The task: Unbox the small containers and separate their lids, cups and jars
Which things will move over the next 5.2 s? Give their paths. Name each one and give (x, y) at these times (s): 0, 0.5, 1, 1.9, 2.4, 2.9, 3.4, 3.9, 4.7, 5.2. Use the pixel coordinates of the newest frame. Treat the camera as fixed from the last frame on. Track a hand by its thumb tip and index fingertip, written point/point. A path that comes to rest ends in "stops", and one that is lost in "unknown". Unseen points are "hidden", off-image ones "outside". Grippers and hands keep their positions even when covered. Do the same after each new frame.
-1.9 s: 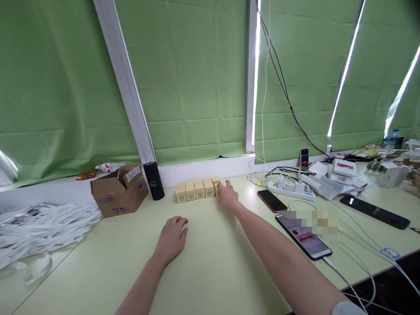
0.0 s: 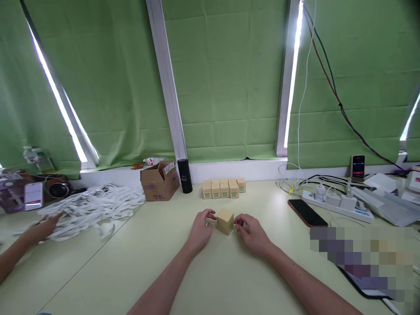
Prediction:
small tan box with green label: (224, 220) (227, 222) (228, 221) (227, 222) (226, 221) (229, 217) (233, 222) (233, 223) (231, 218) (231, 217)
left hand: (208, 226)/(214, 214) (214, 224)/(217, 213) (212, 225)/(218, 221) (216, 228)/(219, 223) (230, 229)/(221, 218) (225, 227)/(229, 212) (225, 231)/(233, 220) (226, 230)/(233, 218) (221, 229)/(226, 219) (223, 228)/(228, 211)
right hand: (239, 225)/(237, 227) (237, 230)/(236, 229) (243, 222)/(243, 228) (243, 227)/(236, 215) (242, 222)/(237, 213) (237, 221)/(236, 208) (237, 227)/(236, 207) (238, 227)/(238, 209) (246, 209)/(250, 203) (250, 214)/(243, 204)

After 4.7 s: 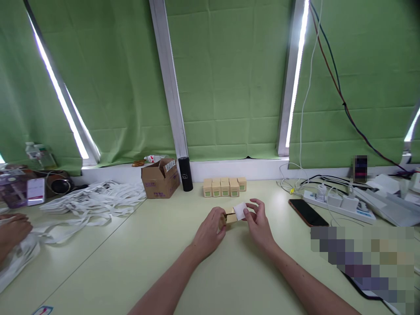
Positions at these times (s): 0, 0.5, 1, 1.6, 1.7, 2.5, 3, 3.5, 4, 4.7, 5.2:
small tan box with green label: (231, 216) (231, 216) (229, 216) (227, 215) (227, 215) (232, 220) (232, 219) (228, 212) (218, 210) (223, 211) (229, 211)
green lid with white cup: hidden hidden (225, 216) (226, 216) (225, 215) (233, 220) (235, 217) (247, 210) (254, 210) stops
small clear jar: hidden hidden hidden hidden hidden hidden hidden (242, 211) (253, 217) stops
left hand: (221, 227)/(226, 217) (223, 227)/(228, 210) (223, 226)/(225, 204) (223, 226)/(222, 204) (223, 226)/(222, 204) (227, 230)/(234, 209) (224, 228)/(232, 208) (219, 223)/(223, 203) (215, 210)/(211, 200) (217, 209)/(220, 206) (220, 210)/(220, 202)
right hand: (246, 208)/(250, 202) (250, 213)/(244, 202) (248, 220)/(234, 209) (248, 225)/(233, 224) (248, 227)/(231, 225) (238, 221)/(235, 221) (239, 215)/(239, 220) (253, 202)/(251, 207) (256, 204)/(255, 208) (239, 212)/(236, 208) (234, 217)/(232, 213)

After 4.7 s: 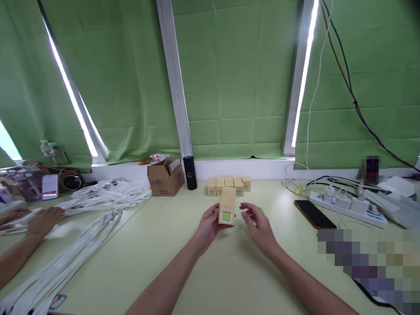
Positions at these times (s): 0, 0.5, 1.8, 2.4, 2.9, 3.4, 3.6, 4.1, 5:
small tan box with green label: (227, 210) (233, 210) (236, 209) (238, 210) (237, 210) (239, 212) (240, 213) (233, 208) (200, 202)
left hand: (221, 208)/(225, 205) (224, 209)/(224, 201) (232, 229)/(232, 205) (231, 220)/(230, 204) (233, 223)/(230, 206) (224, 211)/(225, 207) (225, 211)/(227, 214) (221, 211)/(221, 212) (194, 201)/(190, 200)
right hand: (243, 212)/(241, 207) (239, 216)/(236, 212) (240, 213)/(238, 209) (241, 212)/(237, 211) (241, 214)/(234, 212) (242, 212)/(238, 210) (243, 213)/(240, 211) (237, 222)/(239, 209) (235, 225)/(235, 218)

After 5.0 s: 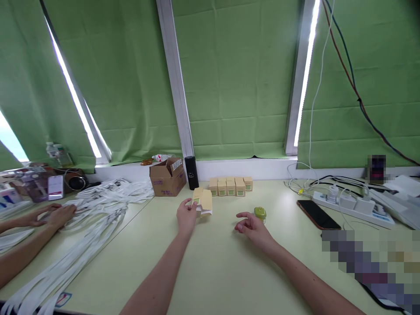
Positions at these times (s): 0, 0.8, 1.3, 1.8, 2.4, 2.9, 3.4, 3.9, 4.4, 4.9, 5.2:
green lid with white cup: (260, 212) (260, 212) (260, 212) (260, 212) (259, 211) (249, 207) (242, 204) (234, 206) stops
small clear jar: (261, 218) (261, 218) (261, 218) (261, 218) (259, 219) (248, 213) (243, 211) (239, 207) (240, 212) (243, 207) (241, 210)
left hand: (195, 201)/(192, 200) (200, 205)/(199, 199) (208, 216)/(211, 214) (207, 213)/(211, 207) (230, 232)/(234, 223) (229, 215)/(232, 205) (238, 209)/(233, 198) (238, 216)/(234, 199) (230, 204)/(234, 202) stops
right hand: (237, 225)/(237, 218) (236, 226)/(237, 219) (236, 226)/(236, 220) (236, 226)/(236, 220) (263, 222)/(261, 202) (246, 214)/(248, 205) (241, 211)/(246, 203) (243, 215)/(247, 199) (240, 210)/(240, 204) (248, 203)/(239, 211) (240, 212)/(240, 203)

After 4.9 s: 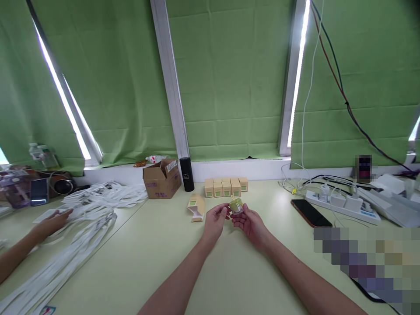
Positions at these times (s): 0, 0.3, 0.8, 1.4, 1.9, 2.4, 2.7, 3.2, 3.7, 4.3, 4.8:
green lid with white cup: (235, 207) (232, 208) (232, 213) (219, 205) (220, 207) (220, 206) (221, 207) (223, 208) (233, 214) (235, 212) (231, 210)
small clear jar: (239, 208) (237, 211) (237, 213) (240, 205) (268, 199) (265, 206) stops
left hand: (228, 207)/(230, 205) (228, 207)/(229, 205) (228, 209)/(230, 211) (214, 200)/(214, 207) (216, 201)/(215, 209) (217, 201)/(215, 209) (216, 201)/(215, 209) (220, 206)/(219, 209) (234, 212)/(233, 212) (239, 222)/(235, 205) (238, 217)/(228, 206)
right hand: (244, 203)/(234, 212) (236, 213)/(236, 204) (233, 220)/(231, 206) (240, 211)/(242, 199) (269, 202)/(268, 192) (269, 210)/(266, 199) (269, 210)/(267, 199) (246, 211)/(243, 195) (234, 221)/(233, 207) (234, 219)/(234, 207) (235, 216)/(238, 199)

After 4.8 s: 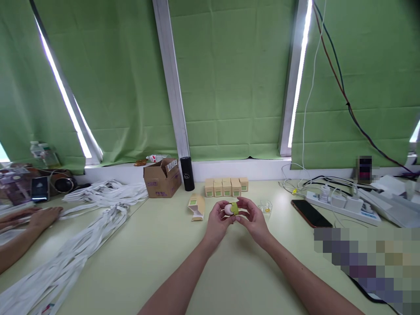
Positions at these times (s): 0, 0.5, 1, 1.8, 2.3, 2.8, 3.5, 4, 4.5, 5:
left hand: (238, 217)/(229, 206) (231, 219)/(230, 208) (234, 216)/(232, 201) (233, 213)/(235, 207) (230, 213)/(236, 208) (229, 213)/(234, 209) (235, 219)/(235, 212) (232, 213)/(233, 206) (232, 214)/(236, 209) (230, 212)/(235, 209)
right hand: (236, 215)/(238, 199) (236, 219)/(230, 206) (237, 210)/(236, 205) (238, 217)/(231, 210) (240, 216)/(232, 209) (238, 215)/(231, 209) (235, 210)/(240, 206) (238, 216)/(232, 208) stops

